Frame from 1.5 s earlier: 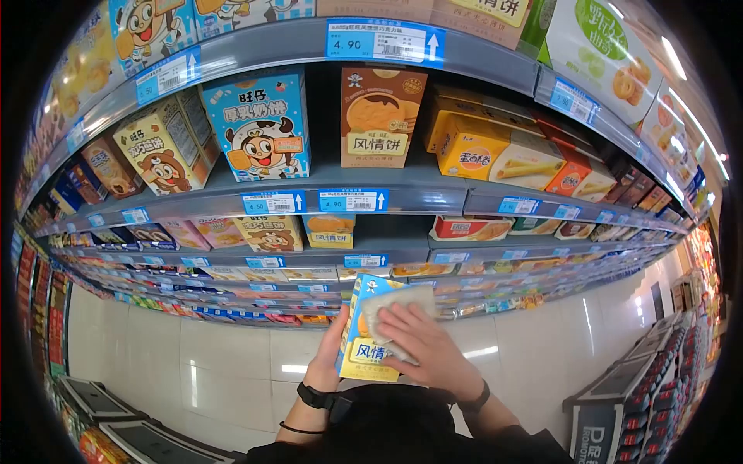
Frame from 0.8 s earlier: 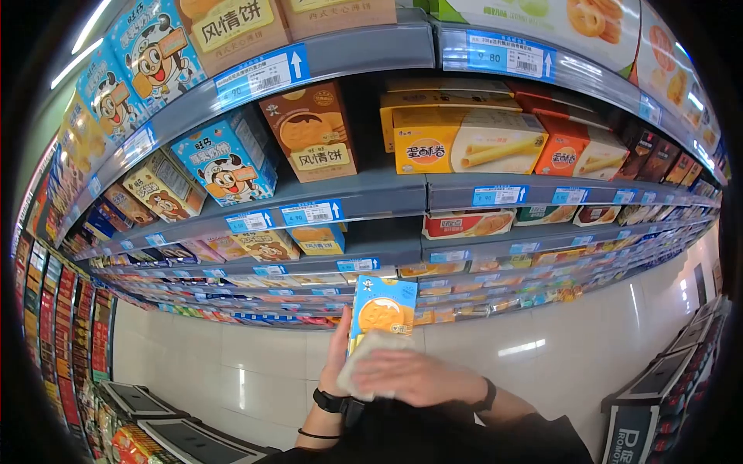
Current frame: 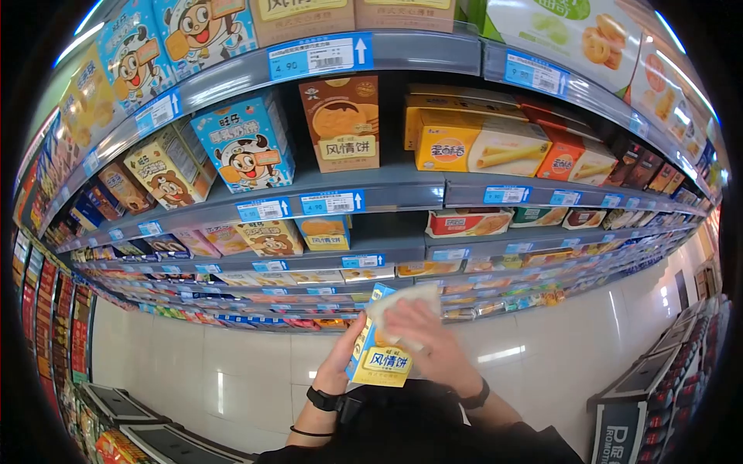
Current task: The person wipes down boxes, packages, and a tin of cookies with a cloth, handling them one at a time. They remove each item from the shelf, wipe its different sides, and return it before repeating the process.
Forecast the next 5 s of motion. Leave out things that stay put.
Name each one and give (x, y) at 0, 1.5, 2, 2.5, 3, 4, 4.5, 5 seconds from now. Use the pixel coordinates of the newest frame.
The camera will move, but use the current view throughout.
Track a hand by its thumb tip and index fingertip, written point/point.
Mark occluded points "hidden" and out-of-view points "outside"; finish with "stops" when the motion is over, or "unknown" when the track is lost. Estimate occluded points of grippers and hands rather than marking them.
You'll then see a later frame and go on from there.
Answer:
off-white cloth: (403, 313) (400, 326) (374, 370) (382, 345) (392, 337) (389, 343) (369, 367) (388, 337)
left hand: (360, 313)/(386, 312) (349, 305)/(380, 301) (339, 306)/(374, 301) (350, 323)/(381, 320) (360, 314)/(385, 312) (328, 314)/(370, 307) (343, 315)/(374, 309) (362, 329)/(382, 320)
right hand: (403, 342)/(387, 327) (416, 354)/(394, 344) (396, 396)/(368, 395) (396, 373)/(378, 365) (405, 363)/(383, 353) (401, 369)/(378, 361) (385, 391)/(356, 386) (397, 365)/(371, 362)

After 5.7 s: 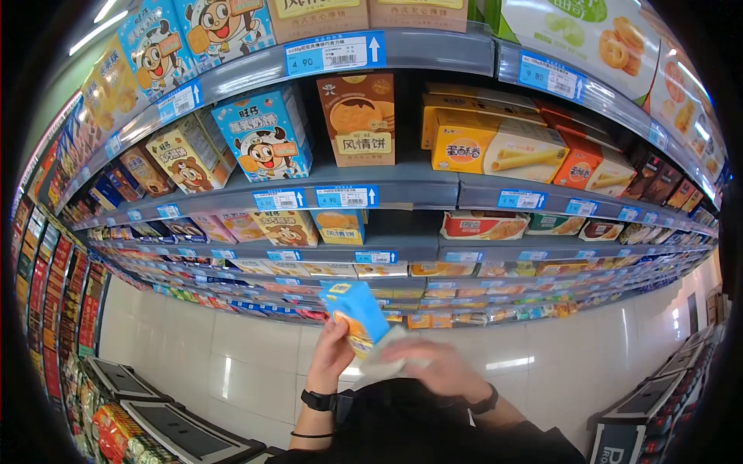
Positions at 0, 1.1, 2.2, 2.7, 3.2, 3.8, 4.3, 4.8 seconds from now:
blue and yellow biscuit box: (355, 316) (366, 302) (408, 259) (398, 231) stops
off-white cloth: (383, 357) (402, 334) (447, 283) (409, 257) (417, 262) (523, 251) (538, 246) (529, 281)
red and white biscuit pack: (484, 226) (484, 226) (484, 226) (484, 226) (484, 226) (494, 228) (506, 234) (509, 277)
left hand: (340, 316)/(359, 301) (345, 307)/(366, 299) (406, 277)/(389, 244) (385, 250)/(375, 228) (395, 249)/(380, 226) (472, 245)/(451, 223) (477, 254)/(471, 231) (523, 302)/(500, 249)
right hand: (410, 371)/(391, 358) (411, 358)/(391, 344) (443, 288)/(438, 278) (412, 260)/(409, 250) (419, 264)/(413, 254) (533, 244)/(530, 237) (542, 250)/(538, 241) (537, 265)/(531, 260)

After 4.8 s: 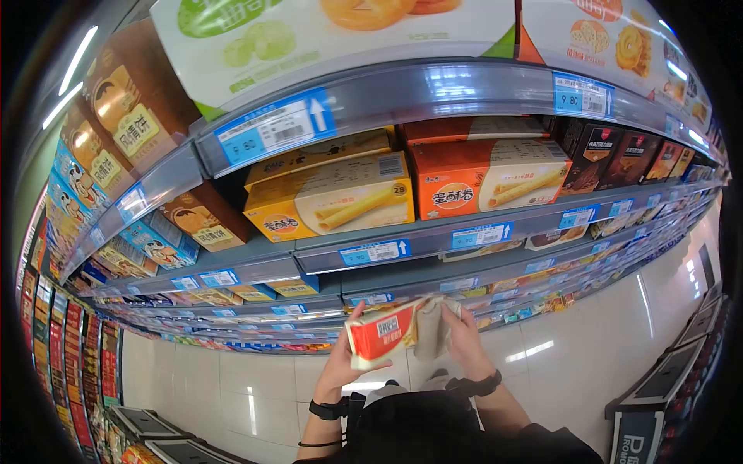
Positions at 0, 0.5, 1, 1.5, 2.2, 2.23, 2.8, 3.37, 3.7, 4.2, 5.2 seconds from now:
off-white cloth: (433, 326) (384, 325) (379, 332) (404, 334) (363, 371) (365, 365) (404, 320) (397, 328) (378, 341) (366, 341) (347, 352)
red and white biscuit pack: (391, 331) (341, 346) (341, 356) (360, 361) (378, 340) (375, 340) (359, 341) (361, 346) (355, 345) (349, 335) (372, 336)
left hand: (393, 365)/(370, 305) (359, 368)/(340, 328) (364, 369)/(349, 337) (380, 372)/(362, 339) (387, 365)/(366, 335) (385, 367)/(364, 334) (365, 364)/(353, 331) (362, 358)/(351, 335) (336, 341)/(344, 327) (367, 357)/(355, 330) (378, 358)/(369, 339)
right hand: (443, 307)/(436, 300) (397, 343)/(391, 326) (383, 352)/(374, 334) (411, 356)/(398, 337) (391, 396)/(353, 394) (396, 390)/(359, 386) (406, 349)/(397, 331) (399, 356)/(384, 337) (380, 369)/(363, 355) (370, 367)/(356, 351) (361, 375)/(339, 362)

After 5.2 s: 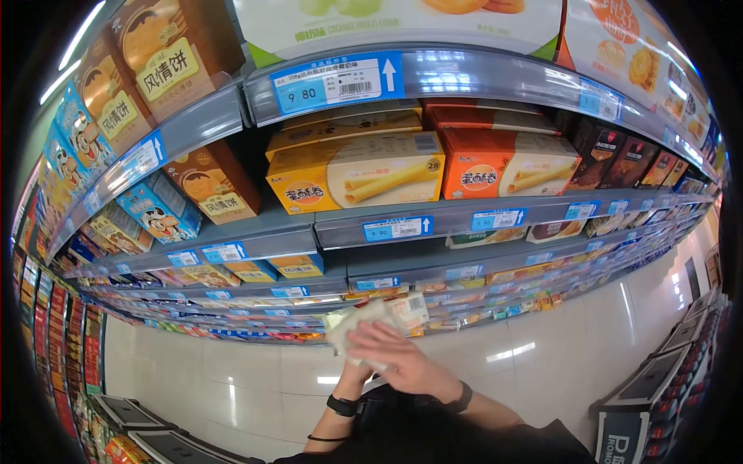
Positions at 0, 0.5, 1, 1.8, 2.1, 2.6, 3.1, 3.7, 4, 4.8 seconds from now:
off-white cloth: (365, 332) (382, 313) (409, 306) (386, 317) (410, 302) (439, 294) (397, 318) (396, 321) (421, 311) (405, 318)
red and white biscuit pack: (377, 320) (369, 322) (371, 326) (362, 327) (368, 326) (347, 316) (346, 315) (374, 319) (387, 326) (386, 331)
left hand: (384, 343)/(376, 323) (380, 344)/(369, 321) (380, 343)/(372, 317) (370, 339)/(355, 316) (377, 339)/(366, 316) (339, 330)/(343, 310) (323, 325)/(335, 307) (386, 340)/(374, 325) (387, 342)/(375, 322) (396, 338)/(382, 324)
right hand: (378, 356)/(357, 342) (384, 338)/(370, 320) (418, 323)/(409, 305) (390, 348)/(371, 335) (411, 320)/(403, 303) (440, 312)/(433, 292) (407, 341)/(394, 325) (417, 337)/(408, 322) (434, 327)/(425, 312) (428, 331)/(409, 317)

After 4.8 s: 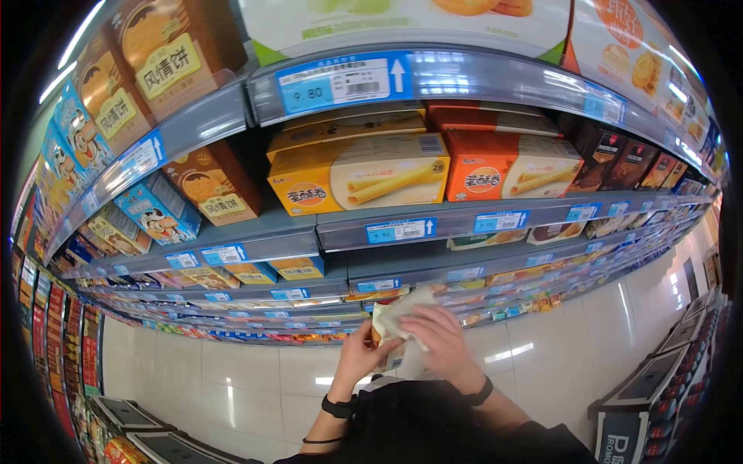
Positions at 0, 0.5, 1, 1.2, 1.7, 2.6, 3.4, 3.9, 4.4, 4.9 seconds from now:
off-white cloth: (407, 320) (456, 323) (458, 348) (471, 348) (482, 334) (431, 330) (441, 300) (434, 303) (433, 304) (426, 279)
red and white biscuit pack: (388, 333) (377, 310) (407, 304) (427, 300) (446, 298) (391, 284) (399, 277) (387, 292) (392, 269) (394, 255)
left hand: (398, 340)/(384, 326) (366, 320)/(347, 297) (391, 314)/(363, 298) (416, 314)/(378, 298) (441, 327)/(415, 300) (395, 299)/(379, 284) (369, 297)/(352, 279) (393, 313)/(383, 292) (396, 281)/(387, 265) (375, 272)/(353, 254)
right hand: (431, 333)/(412, 319) (469, 311)/(463, 305) (465, 330)/(452, 321) (479, 333)/(467, 329) (489, 313)/(479, 312) (440, 312)/(432, 304) (453, 286)/(448, 276) (443, 292)/(436, 281) (442, 284)/(434, 278) (431, 267)/(430, 257)

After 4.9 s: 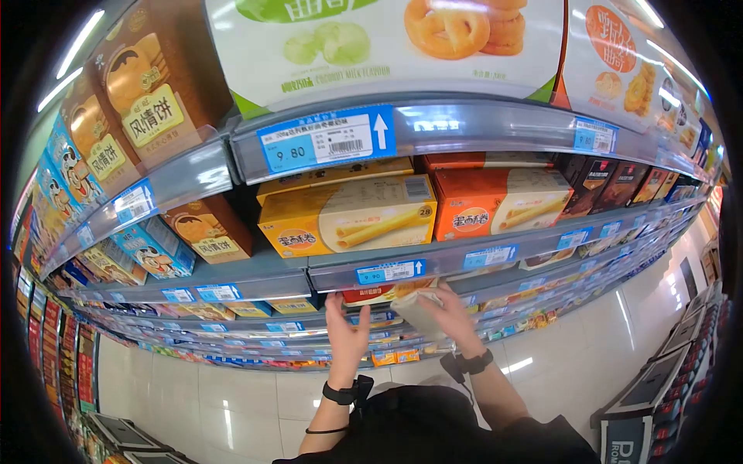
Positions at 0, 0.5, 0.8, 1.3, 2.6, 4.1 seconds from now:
off-white cloth: (418, 312) (411, 316) (405, 311) (409, 316) (513, 310) (530, 291)
red and white biscuit pack: (385, 291) (379, 294) (366, 293) (369, 291) (448, 278) (448, 278)
green and white biscuit pack: (476, 272) (476, 272) (476, 272) (476, 272) (470, 273) (486, 285)
left hand: (367, 308)/(345, 291) (358, 309)/(351, 295) (349, 302)/(347, 294) (351, 307)/(350, 297) (436, 282)/(431, 269) (470, 306)/(467, 284)
right hand: (422, 300)/(421, 291) (417, 309)/(417, 298) (414, 302)/(411, 292) (417, 309)/(414, 299) (522, 298)/(513, 291) (538, 289)/(535, 281)

